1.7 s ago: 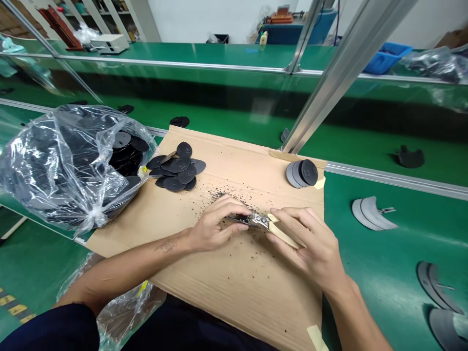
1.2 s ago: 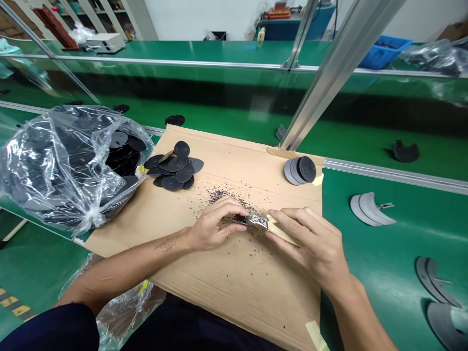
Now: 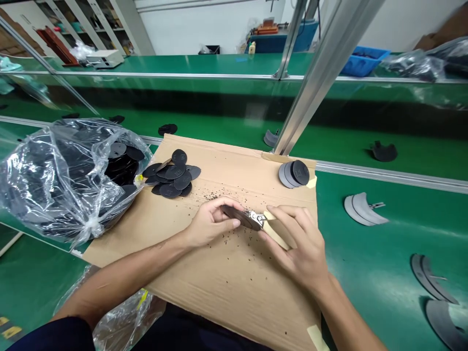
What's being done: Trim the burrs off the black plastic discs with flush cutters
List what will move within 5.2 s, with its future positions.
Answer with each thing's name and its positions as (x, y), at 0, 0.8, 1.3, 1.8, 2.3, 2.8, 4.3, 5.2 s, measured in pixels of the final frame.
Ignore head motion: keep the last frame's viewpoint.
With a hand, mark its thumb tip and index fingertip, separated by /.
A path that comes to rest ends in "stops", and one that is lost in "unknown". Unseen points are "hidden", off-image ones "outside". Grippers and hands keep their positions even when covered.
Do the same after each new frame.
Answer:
flush cutters with cream handles: (265, 221) (261, 225) (263, 228) (267, 216) (280, 215) (277, 221) (276, 214) (276, 214)
black disc and curved plate assembly: (241, 216) (235, 227) (239, 228) (235, 225) (237, 195) (231, 138) (225, 135) (225, 135)
curved black plastic part with stem: (271, 139) (271, 139) (271, 139) (271, 139) (271, 139) (271, 139) (281, 221) (260, 239)
black plastic disc: hidden hidden hidden hidden hidden hidden (178, 168) (249, 222)
left hand: (242, 220)/(242, 209) (239, 222)/(243, 218) (239, 224)/(244, 220) (239, 225)/(251, 208) (232, 183)/(235, 180) (226, 136)/(236, 133) (188, 169)/(185, 163) (244, 221)/(255, 203)
right hand: (263, 227)/(265, 204) (264, 229)/(260, 209) (266, 229)/(263, 217) (270, 218)/(272, 206) (276, 215)/(281, 207) (266, 221)/(279, 215) (271, 213)/(268, 211) (249, 232)/(246, 226)

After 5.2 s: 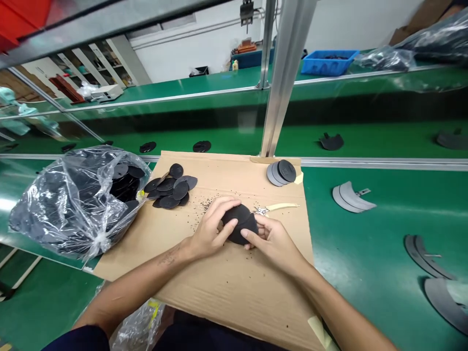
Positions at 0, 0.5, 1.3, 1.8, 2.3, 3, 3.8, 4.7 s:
flush cutters with cream handles: (268, 211) (268, 211) (268, 211) (268, 211) (268, 211) (268, 211) (269, 212) (252, 214)
curved black plastic part with stem: (242, 230) (241, 235) (235, 231) (236, 237) (235, 235) (231, 255) (234, 218) (243, 219)
black plastic disc: (238, 219) (236, 224) (229, 227) (230, 232) (228, 231) (223, 248) (225, 207) (233, 213)
left hand: (235, 219)/(242, 202) (237, 225)/(240, 208) (237, 238)/(239, 212) (233, 235)/(242, 221) (229, 238)/(242, 220) (235, 244)/(241, 243) (224, 197)/(232, 199) (232, 216)/(234, 207)
right hand: (239, 228)/(237, 225) (236, 230)/(235, 231) (243, 232)/(231, 220) (245, 235)/(232, 222) (241, 234)/(229, 230) (240, 244)/(235, 241) (271, 226)/(271, 204) (257, 222)/(249, 202)

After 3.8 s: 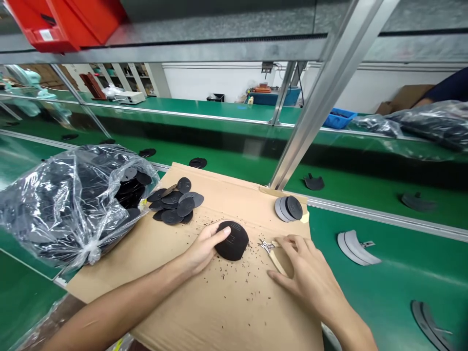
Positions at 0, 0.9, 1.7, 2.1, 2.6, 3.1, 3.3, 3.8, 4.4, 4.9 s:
flush cutters with cream handles: (272, 249) (261, 250) (264, 249) (268, 246) (266, 245) (257, 254) (254, 257) (254, 261) (286, 256) (296, 267)
curved black plastic part with stem: (231, 246) (242, 251) (238, 261) (234, 255) (232, 246) (230, 257) (229, 261) (227, 265) (221, 185) (221, 170)
black plastic disc: (231, 236) (241, 250) (237, 259) (233, 254) (229, 240) (228, 257) (227, 261) (226, 265) (220, 181) (221, 168)
left hand: (233, 227)/(238, 228) (239, 249)/(241, 239) (238, 253)/(241, 244) (237, 255)/(247, 234) (235, 241)/(235, 228) (239, 262)/(226, 251) (238, 267)/(226, 254) (237, 271)/(227, 257) (233, 185)/(232, 181) (235, 171)/(236, 172)
right hand: (272, 265)/(274, 240) (263, 260)/(259, 238) (266, 257)/(261, 243) (267, 253)/(265, 238) (264, 255)/(264, 234) (257, 263)/(253, 244) (255, 265)/(250, 246) (255, 268)/(248, 252) (269, 252)/(273, 246) (259, 258)/(271, 249)

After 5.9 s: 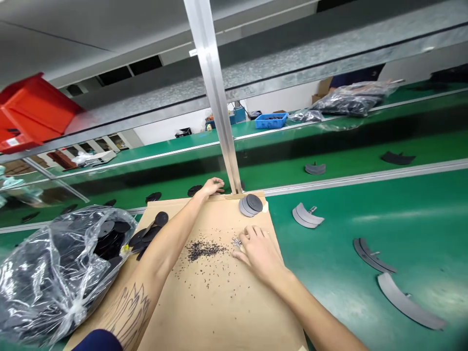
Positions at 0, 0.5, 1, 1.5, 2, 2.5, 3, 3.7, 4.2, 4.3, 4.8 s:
curved black plastic part with stem: (219, 188) (221, 180) (218, 239) (219, 238) (208, 263) (205, 262) (198, 259) (203, 263) (201, 264) (201, 264) (197, 265)
black plastic disc: hidden hidden hidden (137, 222) (206, 255) (207, 258) (200, 261) (205, 265) (203, 266) (203, 266) (198, 266)
left hand: (225, 179)/(224, 179) (224, 171)/(222, 170) (202, 232)/(205, 226) (143, 214)/(147, 214) (201, 250)/(206, 238) (202, 256)/(207, 239) (206, 263)/(208, 248) (207, 268)/(211, 252) (206, 268)/(211, 253) (206, 268)/(212, 257) (194, 276)/(211, 257)
right hand: (234, 250)/(241, 240) (232, 245)/(237, 236) (221, 239)/(221, 237) (221, 238)/(223, 238) (211, 258)/(219, 269) (207, 260)/(217, 268) (210, 263)/(204, 263) (210, 272)/(205, 267) (213, 270)/(204, 266) (212, 271)/(203, 267) (210, 268)/(202, 272)

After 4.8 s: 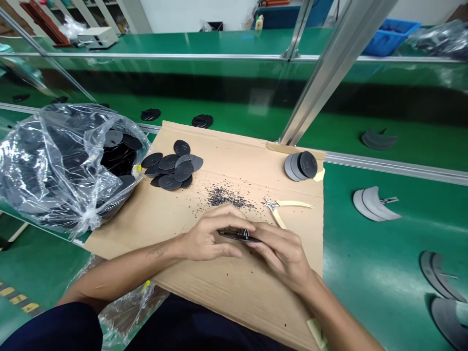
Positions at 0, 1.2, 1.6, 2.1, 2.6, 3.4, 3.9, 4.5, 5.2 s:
flush cutters with cream handles: (276, 206) (276, 207) (276, 206) (263, 217) (266, 212) (251, 229) (259, 221) (257, 222) (264, 217)
curved black plastic part with stem: (240, 236) (233, 206) (239, 211) (239, 210) (233, 217) (235, 220) (238, 220) stops
black plastic disc: (238, 234) (234, 196) (236, 210) (237, 210) (232, 217) (234, 219) (236, 219) stops
left hand: (239, 254)/(256, 230) (227, 188)/(235, 188) (239, 215)/(241, 201) (238, 217)/(245, 205) (236, 220)/(248, 206) (241, 222)/(245, 212) (241, 223)/(239, 210) (241, 226)/(237, 212) (241, 223)/(246, 202)
right hand: (250, 239)/(239, 239) (275, 213)/(279, 197) (277, 212)/(267, 204) (263, 227)/(261, 212) (266, 218)/(268, 205) (251, 237)/(247, 216) (260, 227)/(260, 208) (261, 227)/(257, 211) (266, 218)/(265, 206)

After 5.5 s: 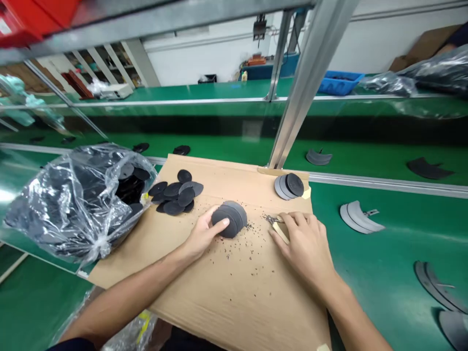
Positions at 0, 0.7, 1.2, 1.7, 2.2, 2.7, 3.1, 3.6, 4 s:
flush cutters with cream handles: (276, 223) (289, 235) (289, 241) (313, 237) stops
curved black plastic part with stem: (230, 220) (233, 157) (222, 154) stops
black plastic disc: (227, 219) (232, 156) (221, 154) stops
curved black plastic part with stem: (319, 158) (319, 158) (322, 163) (327, 164) (272, 228) (270, 220) (252, 241) (252, 248) (249, 243)
black plastic disc: hidden hidden hidden hidden hidden (185, 197) (233, 226) (251, 241) (248, 244)
left hand: (231, 218)/(230, 209) (231, 160)/(237, 162) (332, 169)/(329, 163) (331, 166)/(333, 166) (225, 197)/(224, 193) (193, 195)/(189, 188) (240, 226)/(243, 216) (255, 235)/(264, 224) (257, 251)/(265, 228)
right hand: (274, 224)/(277, 217) (263, 233)/(278, 223) (262, 237)/(279, 227) (291, 224)/(299, 207) (280, 223)/(275, 225) (269, 224)/(273, 211) (254, 244)/(260, 238) (253, 246)/(254, 240) (255, 245)/(252, 251)

